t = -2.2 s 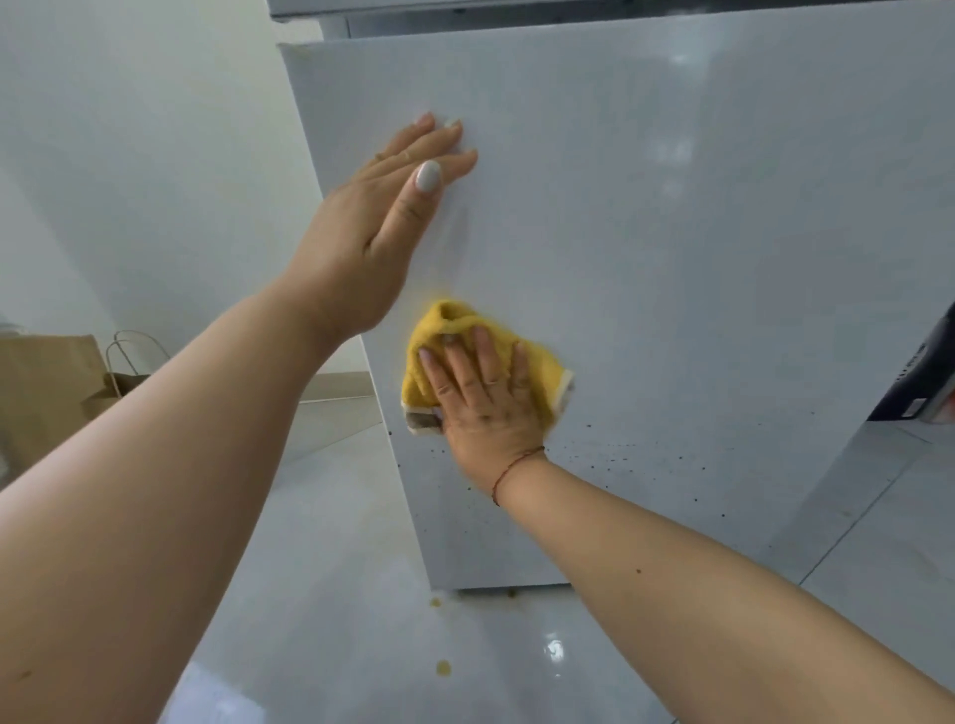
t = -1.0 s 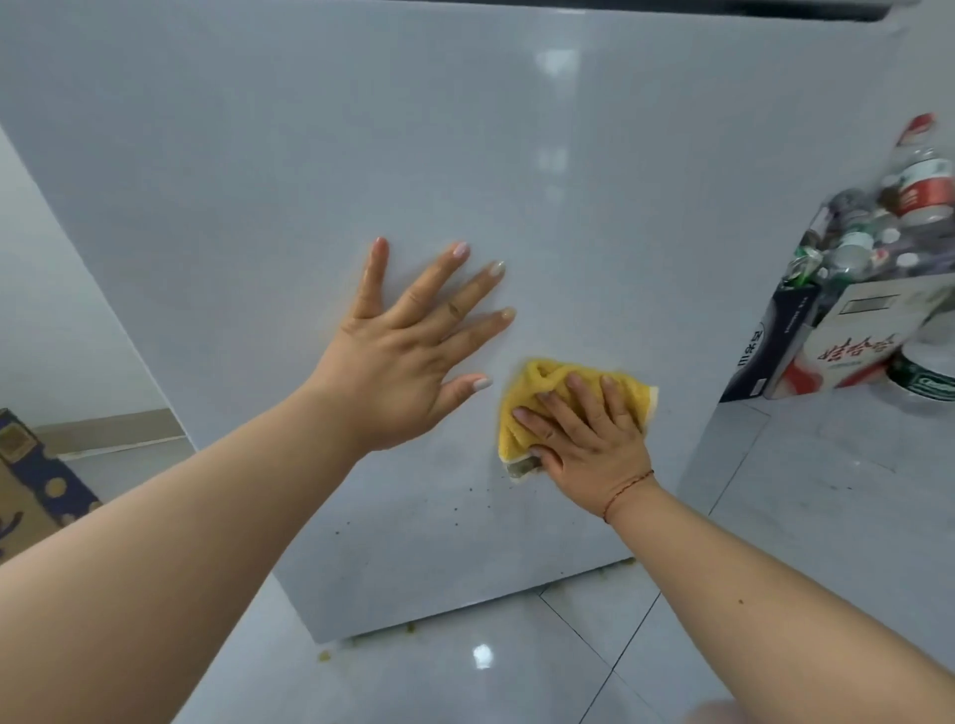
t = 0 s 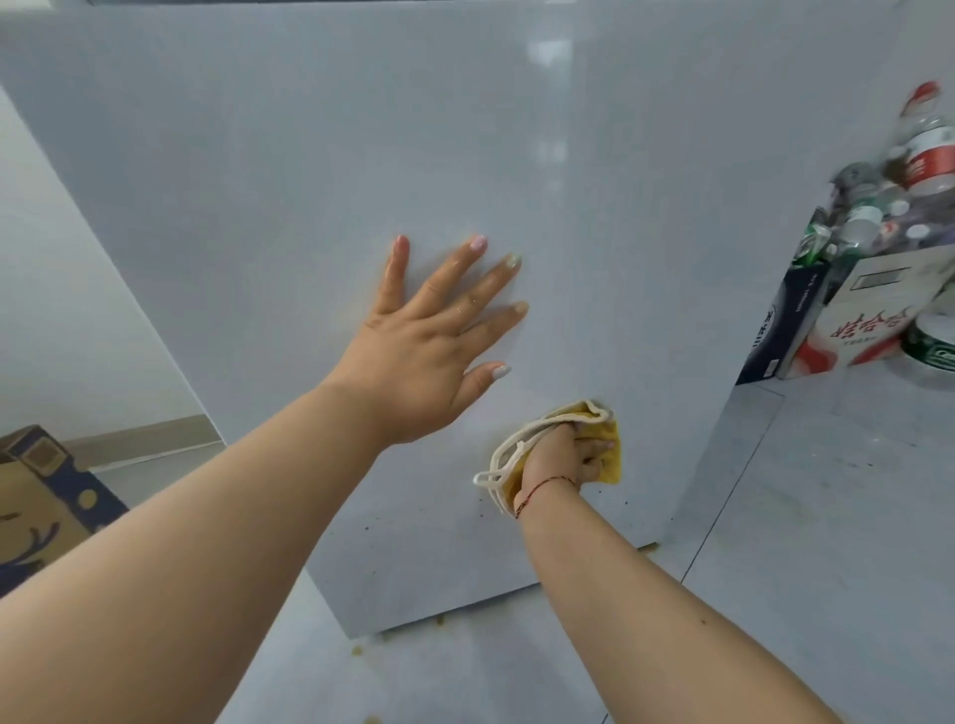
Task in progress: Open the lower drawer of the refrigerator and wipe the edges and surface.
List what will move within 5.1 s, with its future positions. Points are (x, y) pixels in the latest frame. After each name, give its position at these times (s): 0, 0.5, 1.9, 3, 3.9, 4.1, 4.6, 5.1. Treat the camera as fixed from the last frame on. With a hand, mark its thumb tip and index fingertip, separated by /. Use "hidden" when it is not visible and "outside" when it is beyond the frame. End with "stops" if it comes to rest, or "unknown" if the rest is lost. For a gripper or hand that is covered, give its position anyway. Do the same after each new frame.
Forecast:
yellow towel: (547, 426) (358, 491) (419, 555) (422, 588) (558, 526) (632, 451) (510, 431) (438, 475)
left hand: (504, 355)/(509, 301) (363, 302)/(398, 310) (353, 503)/(366, 512) (395, 521)/(370, 556) (484, 474)/(497, 497) (394, 450)/(417, 470) (288, 431)/(318, 463) (312, 466)/(333, 414)

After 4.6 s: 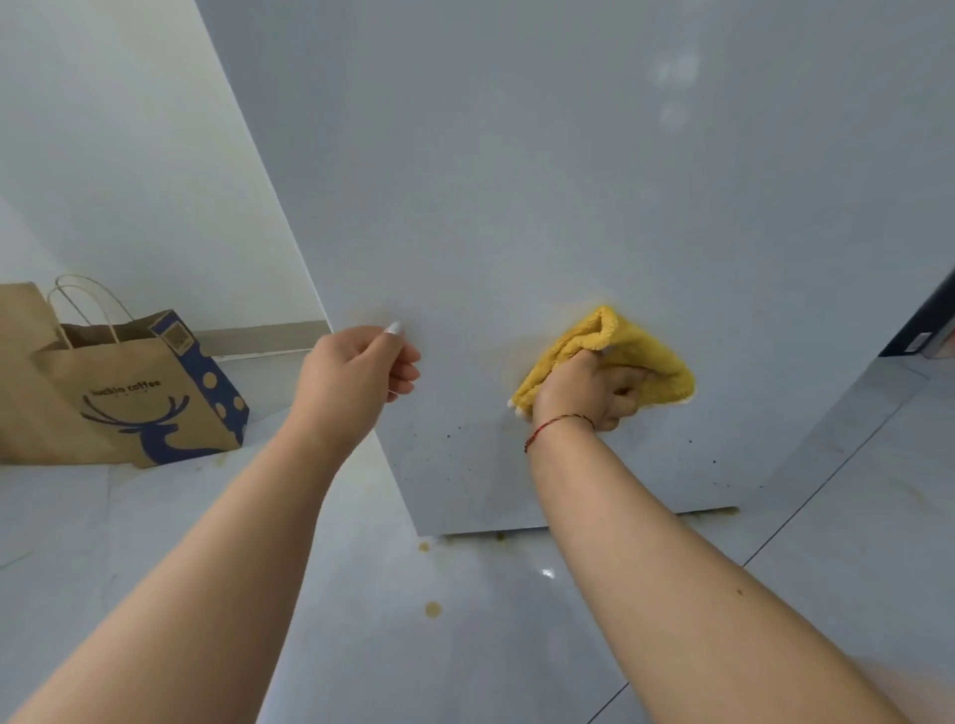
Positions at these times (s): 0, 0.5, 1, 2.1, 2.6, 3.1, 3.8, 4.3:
yellow towel: (606, 361) (524, 397) (420, 438) (674, 411) (562, 436) (700, 431) (787, 386) (733, 454)
left hand: (392, 325)/(416, 360) (413, 359)/(434, 314) (415, 365)/(433, 308) (525, 406)/(562, 367) (563, 430)/(575, 366) (689, 434)/(676, 374) (714, 436)/(708, 378) (705, 435)/(703, 379)
right hand: (612, 348)/(654, 373) (487, 428)/(490, 381) (427, 469)/(389, 451) (648, 429)/(689, 390) (569, 424)/(592, 427) (685, 430)/(716, 426) (792, 383)/(804, 384) (780, 439)/(767, 460)

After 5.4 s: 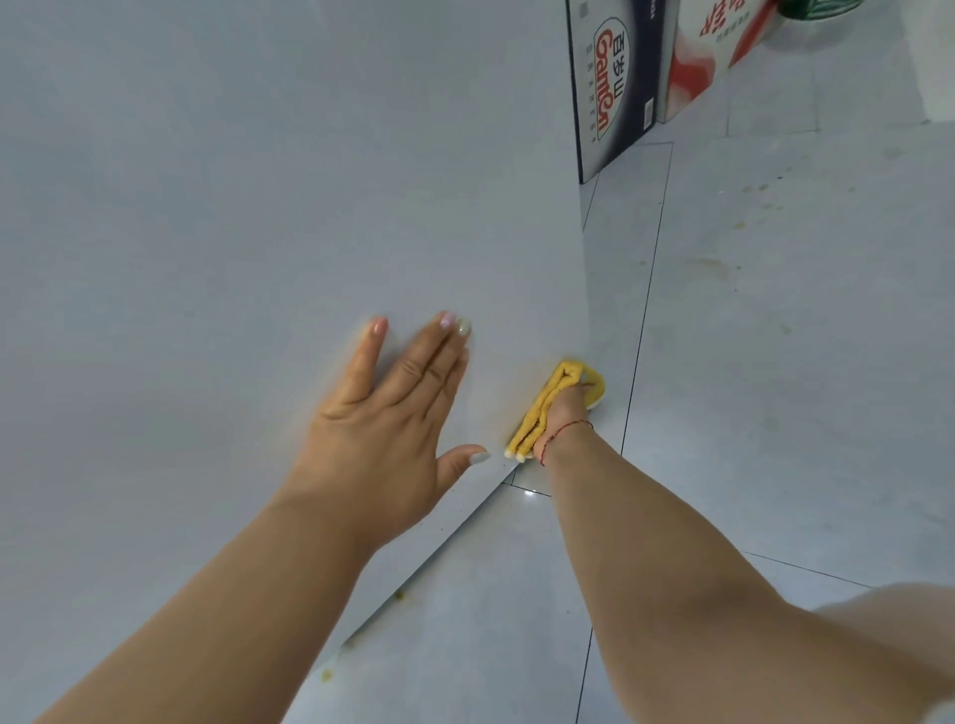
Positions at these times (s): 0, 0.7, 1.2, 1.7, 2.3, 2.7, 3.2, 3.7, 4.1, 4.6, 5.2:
yellow towel: hidden (433, 517) (410, 531) (385, 547) (307, 621) (325, 631) outside outside (273, 717) outside (344, 664)
left hand: (473, 433)/(441, 342) (355, 560)/(365, 508) (294, 605)/(307, 552) (255, 661)/(271, 604) outside/(237, 688) (218, 668)/(278, 643) outside outside outside outside (295, 680)/(322, 650)

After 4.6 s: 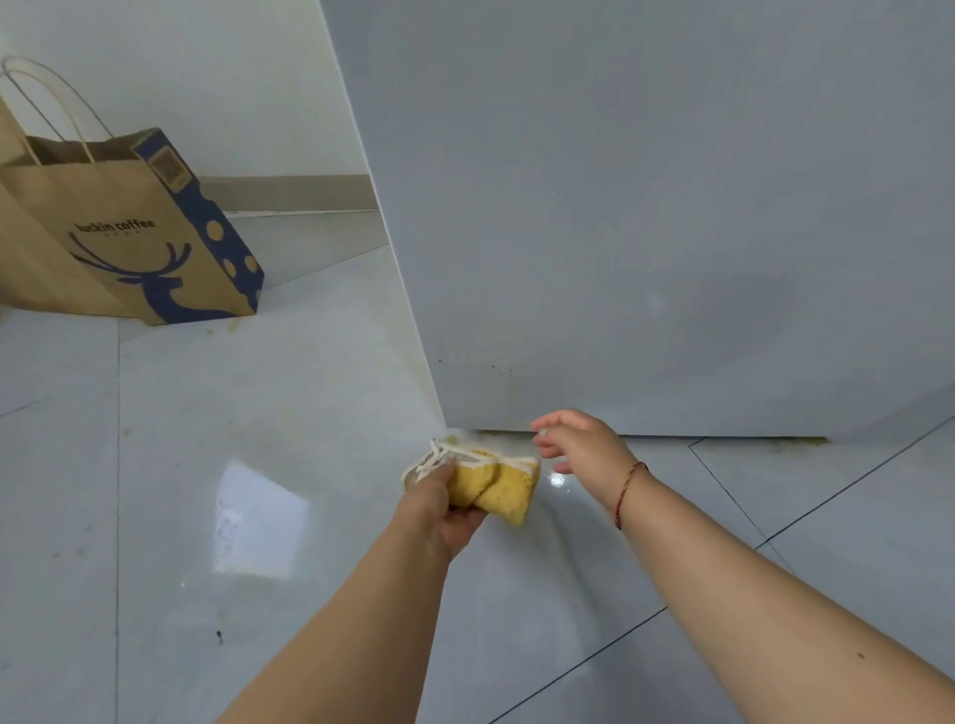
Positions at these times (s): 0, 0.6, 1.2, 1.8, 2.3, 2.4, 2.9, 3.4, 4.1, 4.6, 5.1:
yellow towel: (477, 481) (494, 440) (480, 415) (474, 362) (430, 316) (401, 292) (446, 434) (527, 363) (426, 261) (410, 345) (227, 125)
left hand: (462, 462)/(470, 461) (463, 418)/(482, 419) (403, 400)/(457, 417) (454, 360)/(467, 367) (396, 321)/(408, 318) (370, 306)/(384, 299) (425, 402)/(455, 410) (411, 324)/(474, 337) (344, 272)/(401, 291) (358, 307)/(443, 330) (78, 75)/(258, 99)
right hand: (543, 429)/(529, 427) (561, 398)/(523, 427) (587, 396)/(513, 410) (609, 355)/(521, 360) (580, 331)/(485, 344) (578, 350)/(490, 376) (567, 362)/(491, 389) (541, 326)/(551, 284) (441, 288)/(409, 267) (411, 287)/(393, 264) outside

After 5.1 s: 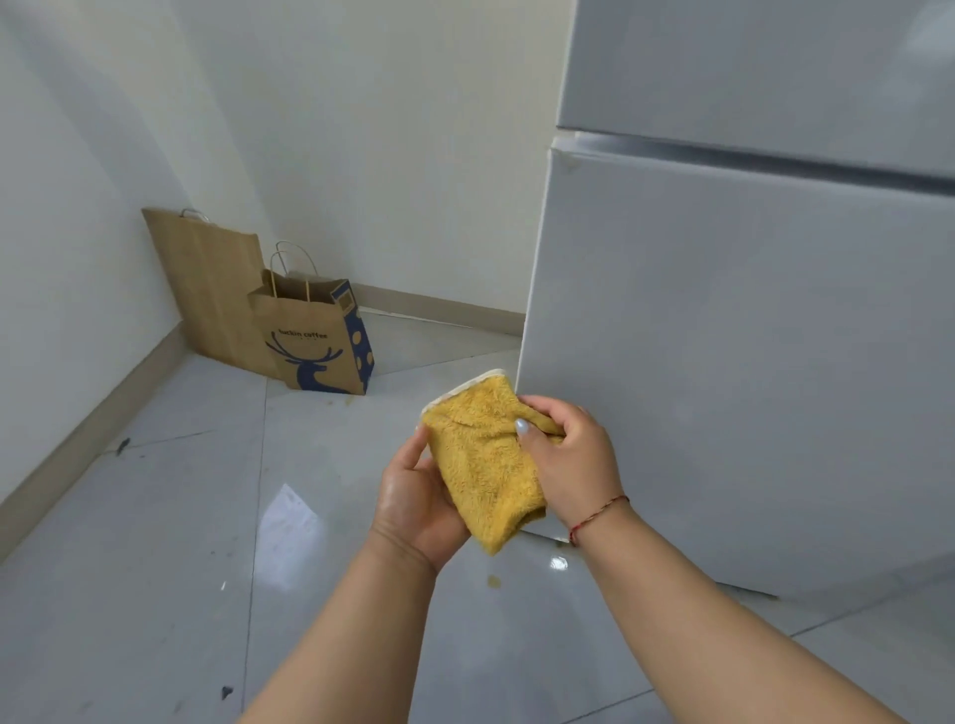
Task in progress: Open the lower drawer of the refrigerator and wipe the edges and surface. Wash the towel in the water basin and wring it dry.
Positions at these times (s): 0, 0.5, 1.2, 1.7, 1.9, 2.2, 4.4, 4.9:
yellow towel: (486, 457) (194, 436) hidden hidden hidden hidden hidden hidden
left hand: (436, 425)/(487, 425) (80, 381)/(218, 363) unknown
right hand: (520, 417)/(512, 393) (193, 352)/(239, 343) unknown

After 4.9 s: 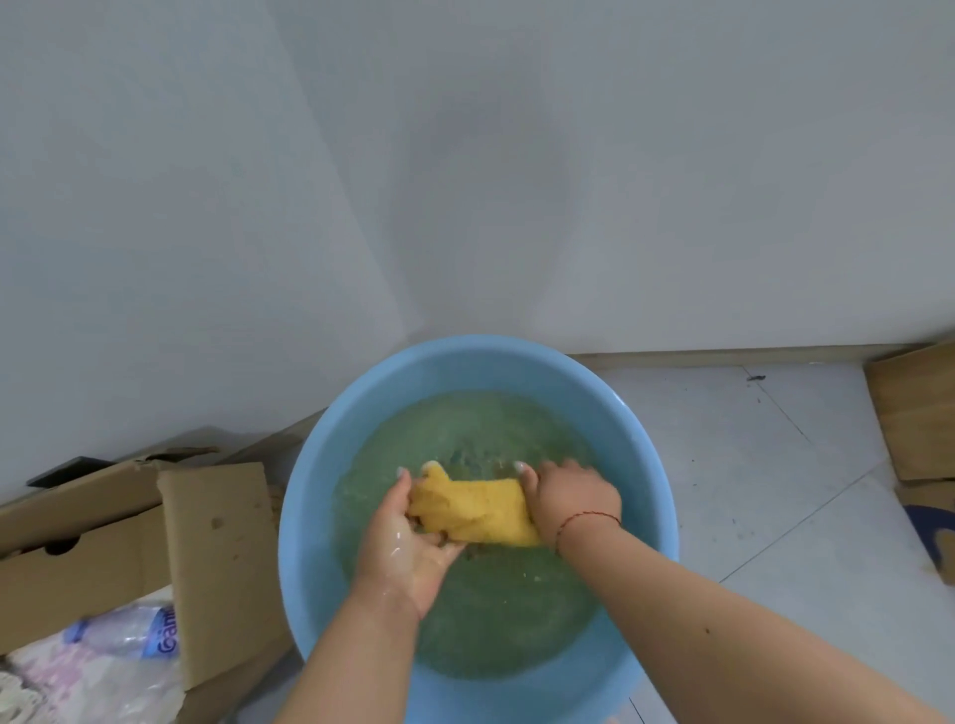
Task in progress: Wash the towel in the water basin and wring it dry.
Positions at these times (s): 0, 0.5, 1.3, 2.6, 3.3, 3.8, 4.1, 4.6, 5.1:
yellow towel: (475, 508) (481, 523) hidden hidden (477, 491) (482, 517) (489, 496) (476, 485) (761, 559)
left hand: (416, 466)/(446, 465) (501, 567)/(503, 519) (433, 421)/(435, 426) (444, 364)/(510, 336) (479, 438)/(470, 445) (456, 472)/(461, 482) (498, 421)/(483, 449) (472, 477)/(485, 432) (730, 644)/(736, 443)
right hand: (519, 460)/(538, 483) (478, 531)/(474, 513) unknown

